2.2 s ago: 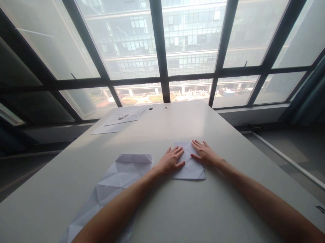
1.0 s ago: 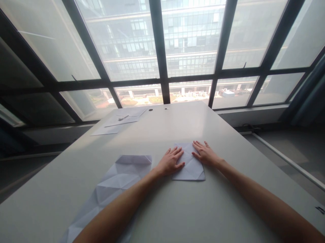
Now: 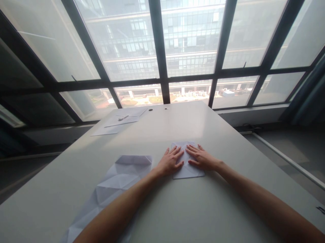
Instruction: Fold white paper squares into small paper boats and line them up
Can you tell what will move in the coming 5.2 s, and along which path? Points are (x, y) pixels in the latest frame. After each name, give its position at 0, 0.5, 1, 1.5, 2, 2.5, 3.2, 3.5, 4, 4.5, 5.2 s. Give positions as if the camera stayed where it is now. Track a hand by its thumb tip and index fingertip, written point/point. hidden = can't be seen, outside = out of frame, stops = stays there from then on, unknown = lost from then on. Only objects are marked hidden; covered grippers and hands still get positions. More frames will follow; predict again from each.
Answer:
right hand: (189, 162)/(185, 149) (188, 161)/(186, 148) (189, 157)/(191, 144) (189, 158)/(189, 146) (190, 157)/(189, 146) (194, 147)/(193, 140) (188, 165)/(183, 149) (188, 162)/(184, 149) (188, 163)/(185, 148) (192, 161)/(190, 145) (192, 161)/(188, 145)

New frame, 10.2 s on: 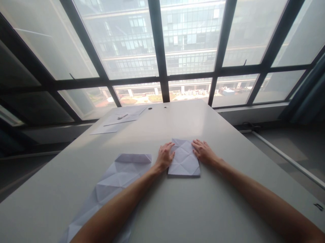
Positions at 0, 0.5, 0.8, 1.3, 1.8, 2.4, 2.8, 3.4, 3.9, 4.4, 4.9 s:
left hand: (173, 152)/(176, 144) (173, 152)/(178, 147) (175, 149)/(176, 142) (176, 150)/(180, 150) (180, 154)/(182, 153) (181, 158)/(188, 155) (181, 160)/(188, 152) (184, 161)/(185, 149) stops
right hand: (194, 150)/(191, 144) (193, 150)/(192, 140) (192, 152)/(193, 135) (195, 146)/(193, 145) (199, 150)/(192, 153) (190, 153)/(189, 153) (189, 157)/(184, 148) (189, 156)/(188, 144) stops

